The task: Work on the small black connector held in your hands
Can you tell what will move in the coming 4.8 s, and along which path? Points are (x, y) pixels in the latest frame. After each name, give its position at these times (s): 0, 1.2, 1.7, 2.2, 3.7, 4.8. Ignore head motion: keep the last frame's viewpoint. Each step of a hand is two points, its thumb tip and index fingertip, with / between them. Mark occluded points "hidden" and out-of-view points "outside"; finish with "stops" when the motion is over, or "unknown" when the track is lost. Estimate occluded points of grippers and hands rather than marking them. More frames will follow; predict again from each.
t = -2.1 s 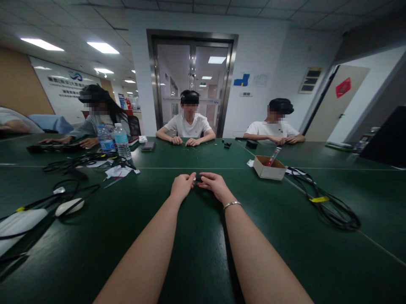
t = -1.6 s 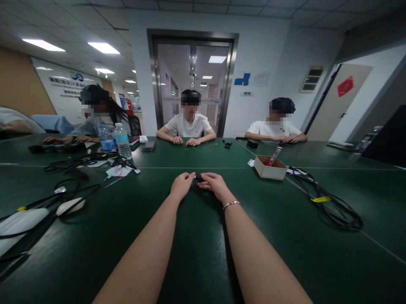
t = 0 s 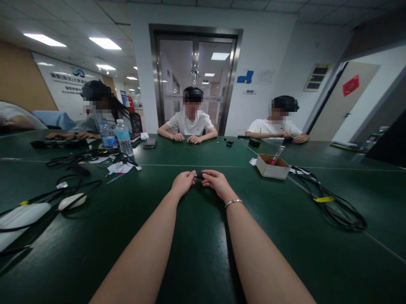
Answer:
left hand: (195, 171)/(195, 180) (196, 172)/(195, 177) (194, 171)/(194, 171) (193, 170)/(195, 172) stops

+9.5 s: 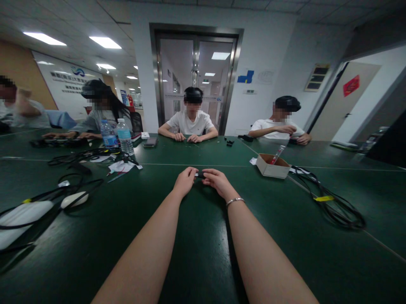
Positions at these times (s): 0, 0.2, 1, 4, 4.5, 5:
small black connector: (200, 174) (201, 173) (202, 174) (190, 181) stops
left hand: (195, 170)/(198, 172) (195, 171)/(198, 171) (196, 171)/(196, 172) (188, 179)/(189, 176) (188, 179)/(189, 176) (191, 182)/(190, 179)

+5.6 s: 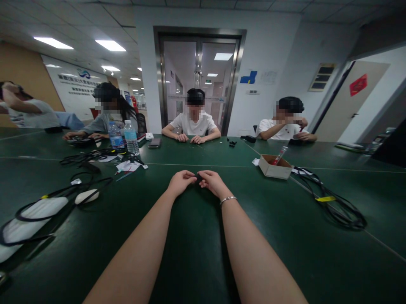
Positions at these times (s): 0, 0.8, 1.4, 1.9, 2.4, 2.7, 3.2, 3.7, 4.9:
left hand: (196, 179)/(194, 177) (194, 170)/(196, 176) (194, 170)/(195, 176) (195, 170)/(195, 177) (195, 170)/(195, 178) (195, 170)/(195, 177) (194, 171)/(194, 178) (196, 171)/(195, 173) (194, 172)/(195, 169)
right hand: (198, 174)/(197, 175) (204, 172)/(204, 170) stops

